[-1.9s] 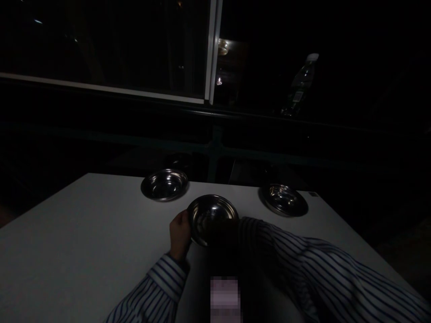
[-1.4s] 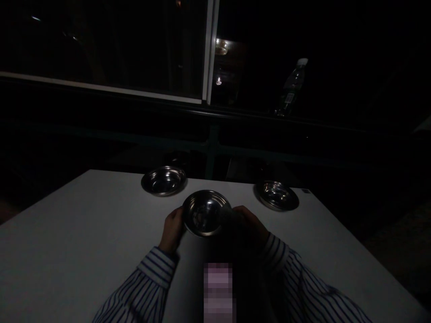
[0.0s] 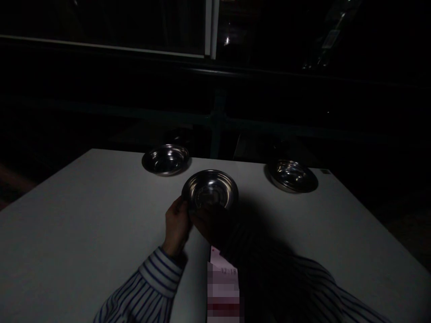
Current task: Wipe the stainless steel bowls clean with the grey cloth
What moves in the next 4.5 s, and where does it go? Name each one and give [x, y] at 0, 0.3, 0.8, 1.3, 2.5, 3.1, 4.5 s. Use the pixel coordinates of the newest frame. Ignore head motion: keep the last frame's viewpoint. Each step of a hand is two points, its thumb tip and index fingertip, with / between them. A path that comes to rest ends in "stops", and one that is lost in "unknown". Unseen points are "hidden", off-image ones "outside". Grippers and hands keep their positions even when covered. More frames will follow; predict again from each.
right hand: [198, 219]/[193, 215] [205, 222]/[198, 216] [208, 223]/[200, 218] unknown

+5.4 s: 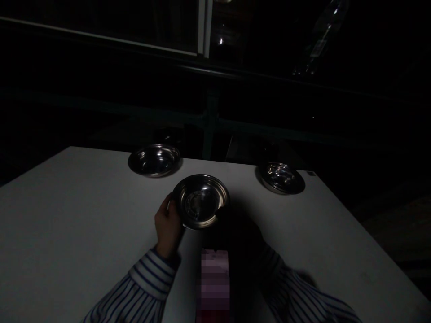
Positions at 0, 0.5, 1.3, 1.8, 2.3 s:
grey cloth: hidden [219, 220] [226, 207] [231, 194] [228, 188]
left hand: [174, 199]/[173, 194] [176, 199]/[177, 193] [177, 196]/[177, 190] [178, 195]/[180, 189] [179, 194]/[180, 188]
right hand: [216, 231]/[214, 220] [217, 231]/[216, 218] [221, 216]/[221, 205] [225, 205]/[222, 195] [225, 197]/[221, 191]

